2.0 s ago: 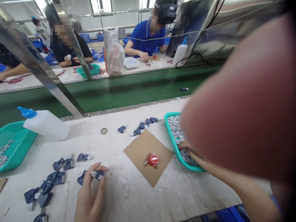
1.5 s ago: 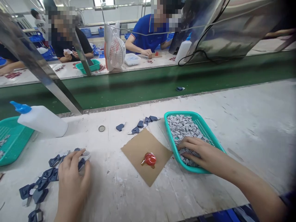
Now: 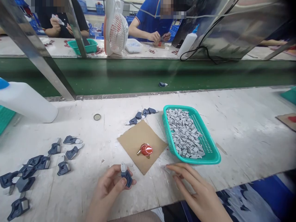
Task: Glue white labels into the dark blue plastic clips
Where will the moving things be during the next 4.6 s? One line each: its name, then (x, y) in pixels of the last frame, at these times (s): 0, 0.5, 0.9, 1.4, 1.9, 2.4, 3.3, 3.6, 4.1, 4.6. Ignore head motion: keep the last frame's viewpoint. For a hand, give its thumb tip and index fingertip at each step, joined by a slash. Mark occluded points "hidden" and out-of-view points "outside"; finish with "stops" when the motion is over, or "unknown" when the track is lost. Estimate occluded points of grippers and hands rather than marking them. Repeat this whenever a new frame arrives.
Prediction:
dark blue plastic clip: (126, 177) (126, 178) (123, 176) (123, 177) (126, 177) (128, 177) (135, 174) (133, 176) (128, 178) (126, 178)
small white label: (166, 168) (168, 174) (170, 179) (171, 183) (168, 185) (151, 149) (141, 171) (139, 177) (133, 178) hidden
left hand: (125, 174)/(127, 171) (123, 176)/(126, 171) (120, 174)/(125, 167) (122, 174)/(123, 171) (129, 178)/(127, 172) (130, 179)/(130, 173) (138, 174)/(134, 169) (138, 177)/(133, 173) (133, 179)/(128, 175) (130, 173)/(131, 162)
right hand: (174, 175)/(164, 168) (171, 176)/(166, 173) (177, 182)/(169, 179) (179, 190)/(171, 185) (177, 193)/(170, 190) (157, 155)/(153, 154) (146, 173)/(145, 175) (144, 177)/(140, 181) (142, 183)/(134, 184) (139, 186)/(129, 181)

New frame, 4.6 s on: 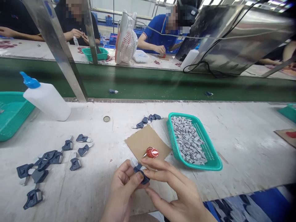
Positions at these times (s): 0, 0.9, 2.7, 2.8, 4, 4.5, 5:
dark blue plastic clip: (141, 174) (170, 149) (159, 200) (160, 206) (128, 174) (94, 160) hidden
dark blue plastic clip: (113, 91) (106, 90) (127, 125) stops
small white label: hidden hidden (170, 207) (171, 213) (132, 181) (95, 160) hidden
left hand: (144, 169)/(143, 161) (111, 90)/(108, 85) (168, 203)/(171, 197) (167, 204)/(174, 199) (133, 175)/(127, 163) (101, 161)/(101, 151) (141, 113)/(142, 111)
right hand: (152, 183)/(144, 176) (177, 154)/(182, 142) (175, 209)/(152, 179) (174, 213)/(153, 183) (169, 180)/(159, 165) (179, 145)/(177, 148) (190, 147)/(192, 152)

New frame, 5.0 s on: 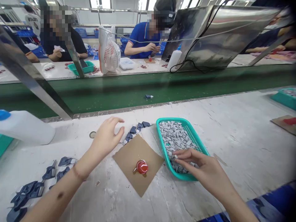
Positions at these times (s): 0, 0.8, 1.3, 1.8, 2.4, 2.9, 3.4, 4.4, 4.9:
dark blue plastic clip: (148, 97) (145, 100) (116, 154) (122, 204) (118, 202) outside outside (116, 215) outside
small white label: (176, 157) (181, 169) (173, 170) (143, 167) (140, 168) (146, 165) (141, 167) (138, 198) (130, 219)
left hand: (122, 126)/(124, 123) (146, 100)/(144, 98) (121, 153)/(117, 142) (131, 202)/(129, 196) (131, 204)/(123, 201) outside/(125, 219) (123, 206)/(125, 214) (129, 209)/(125, 199) (128, 220)/(122, 210)
right hand: (176, 157)/(179, 162) (181, 169)/(177, 174) (173, 171)/(170, 168) (143, 167)/(142, 166) (140, 167)/(139, 167) (145, 166)/(145, 163) (140, 168)/(142, 167) (139, 200)/(137, 194) (134, 217)/(126, 221)

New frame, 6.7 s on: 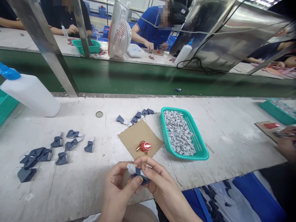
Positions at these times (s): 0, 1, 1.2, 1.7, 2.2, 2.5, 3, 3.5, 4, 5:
dark blue plastic clip: (140, 175) (97, 158) (89, 155) stops
dark blue plastic clip: (178, 90) (178, 90) (178, 90) (170, 89) (162, 87) (144, 107) (127, 158) (135, 167) (136, 166) (137, 165)
small white label: hidden (180, 122) (191, 130) (184, 150) (182, 151) (183, 152) (179, 152) (179, 152) (152, 145) (150, 145)
left hand: (142, 173)/(137, 168) (110, 139)/(113, 131) (141, 107)/(143, 105) (171, 92)/(171, 88) (160, 86)/(164, 86) (141, 106)/(147, 105) (126, 154)/(130, 152) (135, 166)/(137, 164) (137, 165)/(137, 164) (137, 166)/(138, 163)
right hand: (142, 162)/(134, 164) (182, 123)/(180, 122) (193, 131)/(188, 131) (189, 149)/(180, 148) (184, 150)/(177, 151) (182, 150)/(177, 151) (181, 151)/(175, 152) (180, 153)/(176, 153) (157, 145)/(150, 143) (153, 145)/(148, 144)

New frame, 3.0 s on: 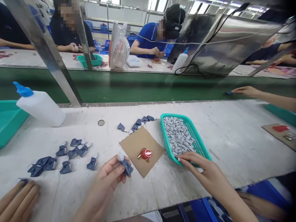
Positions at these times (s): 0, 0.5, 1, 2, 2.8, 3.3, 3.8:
dark blue plastic clip: (126, 166) (135, 176) (137, 175) (137, 174) (141, 175) (144, 183) (145, 188)
small white label: (179, 159) (179, 160) (151, 152) (150, 152) (145, 176) (147, 185) (148, 190)
left hand: (125, 162)/(129, 159) (135, 174)/(137, 172) (136, 173)/(137, 173) (137, 174)/(138, 171) (142, 177)/(142, 174) (142, 185)/(145, 178) (148, 190)/(150, 183)
right hand: (180, 158)/(175, 159) (180, 160)/(176, 161) (156, 153)/(149, 151) (152, 153)/(147, 151) (148, 176)/(141, 173) (144, 187)/(147, 186) (147, 191)/(155, 184)

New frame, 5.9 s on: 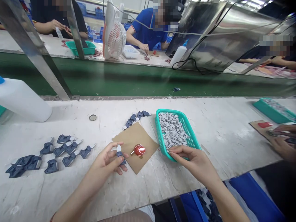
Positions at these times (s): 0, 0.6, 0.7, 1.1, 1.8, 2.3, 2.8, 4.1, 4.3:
dark blue plastic clip: (121, 157) (128, 168) (129, 169) (128, 168) (134, 166) (134, 169) (133, 172) (106, 151) (97, 147)
small white label: (169, 151) (146, 148) (143, 148) (142, 148) (146, 154) (139, 168) (137, 172) (107, 151) hidden
left hand: (125, 153)/(123, 144) (130, 168)/(128, 159) (130, 169)/(128, 159) (128, 168)/(126, 158) (136, 166)/(133, 163) (137, 170)/(133, 167) (137, 173)/(132, 170) (113, 150)/(113, 145) (102, 146)/(100, 138)
right hand: (169, 151)/(170, 156) (151, 150)/(146, 149) (148, 150)/(143, 149) (147, 151)/(143, 151) (149, 156)/(148, 157) (143, 170)/(141, 173) (145, 178)/(139, 179) (169, 124)/(165, 123) (167, 125)/(165, 126)

